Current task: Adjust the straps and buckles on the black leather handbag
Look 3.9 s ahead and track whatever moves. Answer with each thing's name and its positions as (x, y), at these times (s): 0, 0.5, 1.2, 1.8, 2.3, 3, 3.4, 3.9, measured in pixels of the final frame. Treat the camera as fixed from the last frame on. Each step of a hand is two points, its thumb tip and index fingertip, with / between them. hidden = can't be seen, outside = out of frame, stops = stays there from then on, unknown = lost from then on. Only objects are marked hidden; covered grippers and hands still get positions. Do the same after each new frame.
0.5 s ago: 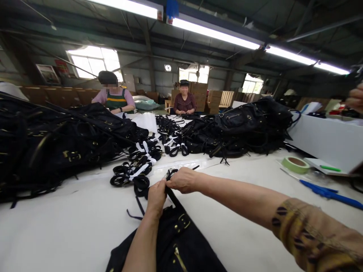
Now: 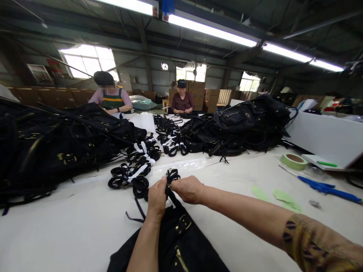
black leather handbag with gold buckles: (170, 246) (172, 245) (175, 237) (174, 229) (172, 233) (175, 223) (179, 219) (181, 219)
left hand: (165, 175)/(165, 188) (162, 177)/(162, 190) (170, 177)/(171, 184) (176, 180)/(172, 190) (168, 178)/(163, 194) (170, 198)/(155, 217) (178, 186)/(165, 202) (178, 176)/(170, 190)
right hand: (177, 190)/(174, 189) (169, 191)/(168, 191) (175, 189)/(176, 194) (177, 193)/(178, 193) (176, 206)/(172, 204) (170, 202)/(171, 201) (176, 194)/(176, 196) (179, 187)/(182, 191)

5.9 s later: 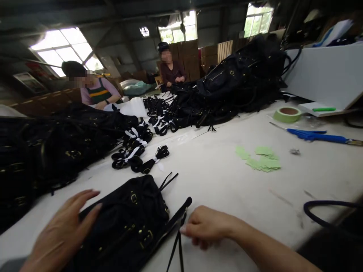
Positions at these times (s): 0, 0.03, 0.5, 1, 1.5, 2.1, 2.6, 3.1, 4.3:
black leather handbag with gold buckles: (116, 227) (116, 230) (105, 244) (113, 239) (111, 241) (114, 239) (106, 245) (106, 243) (108, 238)
left hand: (111, 213)/(114, 202) (111, 213)/(114, 202) (182, 245)/(175, 230) (183, 228)/(180, 220) (188, 225)/(187, 231) (183, 218)/(182, 241) (170, 206)/(172, 200) (162, 207)/(157, 215) (164, 210)/(165, 214)
right hand: (182, 226)/(190, 237) (184, 228)/(195, 240) (187, 211)/(190, 215) (191, 216)/(191, 215) (196, 215)/(200, 217) (194, 214)/(200, 213) (182, 194)/(183, 199) (158, 191)/(159, 195) (162, 197)/(166, 199)

